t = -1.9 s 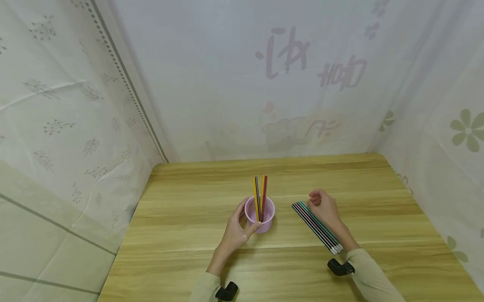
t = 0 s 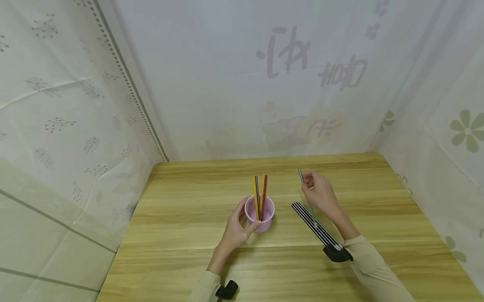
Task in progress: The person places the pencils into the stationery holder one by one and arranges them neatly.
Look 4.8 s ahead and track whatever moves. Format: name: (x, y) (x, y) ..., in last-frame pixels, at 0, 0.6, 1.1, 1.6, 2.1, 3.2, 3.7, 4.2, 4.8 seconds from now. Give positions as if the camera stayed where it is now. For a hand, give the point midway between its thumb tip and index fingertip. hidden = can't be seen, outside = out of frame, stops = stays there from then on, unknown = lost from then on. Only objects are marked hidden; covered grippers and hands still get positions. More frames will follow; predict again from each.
teal striped pencil: (308, 199) (296, 177) (281, 173) (273, 184) (268, 194) (266, 198) stops
right hand: (300, 182) (295, 164) (281, 162) (271, 172) (266, 183) (283, 186) (299, 195) (305, 206) (307, 211)

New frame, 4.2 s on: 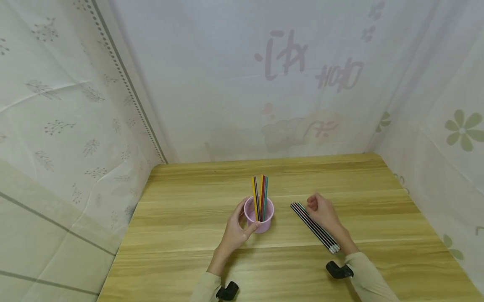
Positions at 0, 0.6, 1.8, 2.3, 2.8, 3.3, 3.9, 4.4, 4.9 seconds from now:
teal striped pencil: hidden (320, 224) (310, 202) (301, 193) (288, 181) (278, 177) (270, 189) (268, 195) (265, 198)
right hand: (304, 206) (306, 211) (301, 189) (294, 179) (286, 169) (277, 165) (269, 177) (266, 186) (269, 190)

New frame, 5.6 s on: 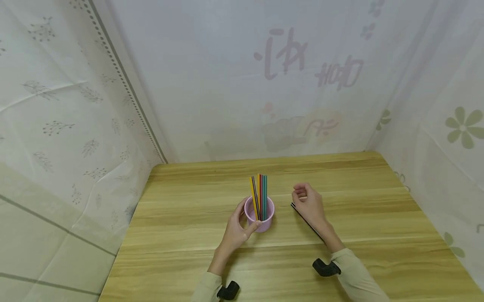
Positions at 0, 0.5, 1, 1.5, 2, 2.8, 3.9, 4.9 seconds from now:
black striped pencil: (318, 225) (318, 225) (318, 225) (317, 225) (316, 225) (311, 216) (287, 185) (266, 181)
right hand: (290, 192) (300, 200) (304, 210) (305, 213) (301, 215) (297, 204) (279, 175) (262, 170)

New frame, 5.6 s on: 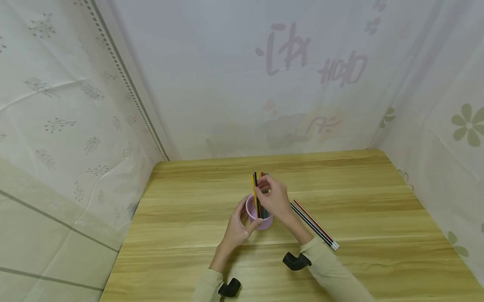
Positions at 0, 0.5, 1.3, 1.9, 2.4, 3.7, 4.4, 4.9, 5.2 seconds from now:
red striped pencil: (316, 223) (316, 223) (316, 223) (316, 223) (316, 223) (315, 218) (305, 195) (296, 182) (289, 175)
right hand: (251, 187) (251, 193) (275, 186) (293, 192) (300, 201) (302, 207) (296, 184) (292, 172) (288, 165)

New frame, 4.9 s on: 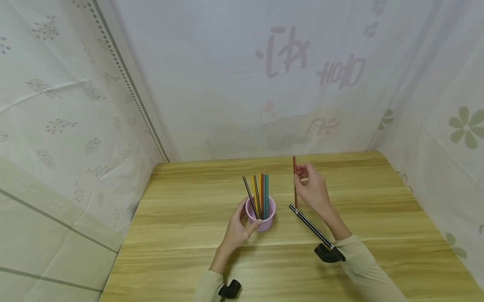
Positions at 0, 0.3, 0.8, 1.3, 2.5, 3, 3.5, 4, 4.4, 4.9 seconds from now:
red striped pencil: (296, 183) (289, 176) (280, 175) (272, 186) (269, 195) stops
black striped pencil: (313, 227) (313, 227) (313, 227) (313, 227) (313, 227) (313, 227) (313, 227) (314, 223) (316, 220) (312, 202)
right hand: (291, 173) (287, 166) (278, 166) (270, 176) (280, 188) (293, 197) (299, 211) (304, 215) (306, 212) (303, 192)

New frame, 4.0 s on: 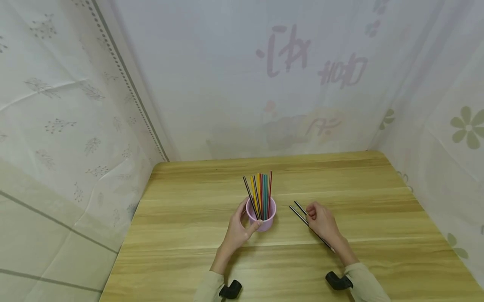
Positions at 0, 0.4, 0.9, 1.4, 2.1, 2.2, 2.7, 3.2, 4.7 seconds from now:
black striped pencil: (315, 224) (317, 221) (312, 203) (299, 185) (285, 175) (282, 175) (274, 186) (270, 196) (272, 197)
right hand: (304, 216) (306, 212) (303, 193) (294, 178) (283, 168) (280, 168) (272, 179) (267, 190) (298, 207)

